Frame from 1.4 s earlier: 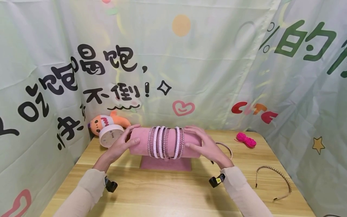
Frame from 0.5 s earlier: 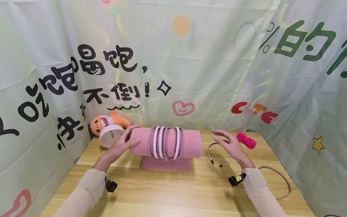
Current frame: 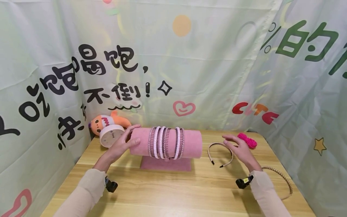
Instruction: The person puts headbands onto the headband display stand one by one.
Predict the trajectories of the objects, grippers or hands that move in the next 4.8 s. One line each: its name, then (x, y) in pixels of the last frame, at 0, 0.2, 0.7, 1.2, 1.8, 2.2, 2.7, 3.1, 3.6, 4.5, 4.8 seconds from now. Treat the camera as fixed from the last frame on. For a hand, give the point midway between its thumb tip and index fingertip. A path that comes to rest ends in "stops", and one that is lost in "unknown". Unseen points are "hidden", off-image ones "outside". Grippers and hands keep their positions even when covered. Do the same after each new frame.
pale pink toothed headband: (223, 145) (223, 145) (223, 145) (224, 145) (225, 145) (225, 147) (227, 149) (228, 151) (229, 152) (232, 152) (234, 151)
right hand: (227, 139) (230, 141) (234, 149) (231, 151) (232, 151) (234, 151) (235, 153) (233, 154) (234, 154) (237, 155) (237, 154)

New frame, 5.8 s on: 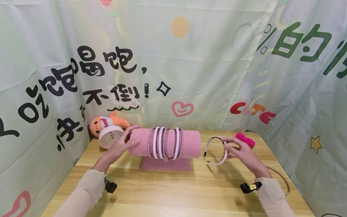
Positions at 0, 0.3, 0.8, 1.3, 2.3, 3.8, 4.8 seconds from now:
pale pink toothed headband: (226, 151) (221, 149) (212, 148) (206, 144) (200, 143) (186, 143) (186, 143)
right hand: (227, 144) (221, 142) (213, 140) (207, 136) (203, 139) (192, 138) (253, 149)

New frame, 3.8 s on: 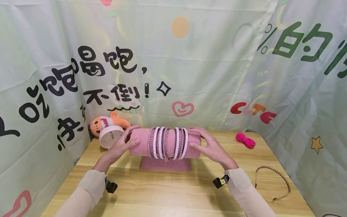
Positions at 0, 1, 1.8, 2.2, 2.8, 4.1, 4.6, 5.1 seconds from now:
brown wavy toothed headband: (278, 172) (278, 172) (278, 172) (278, 172) (279, 175) (274, 175) (265, 171) (256, 170)
right hand: (192, 138) (253, 149) (279, 165) (283, 173) (282, 179) (273, 171) (266, 168) (258, 165)

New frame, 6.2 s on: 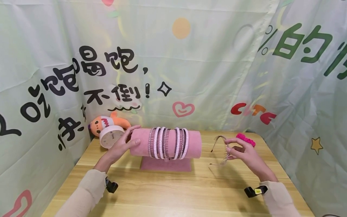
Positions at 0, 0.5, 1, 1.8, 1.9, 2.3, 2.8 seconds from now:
brown wavy toothed headband: (227, 151) (210, 145) (202, 143) (201, 144) (199, 144) (195, 143) (191, 143)
right hand: (229, 147) (213, 141) (204, 138) (204, 137) (203, 137) (198, 138) (194, 138)

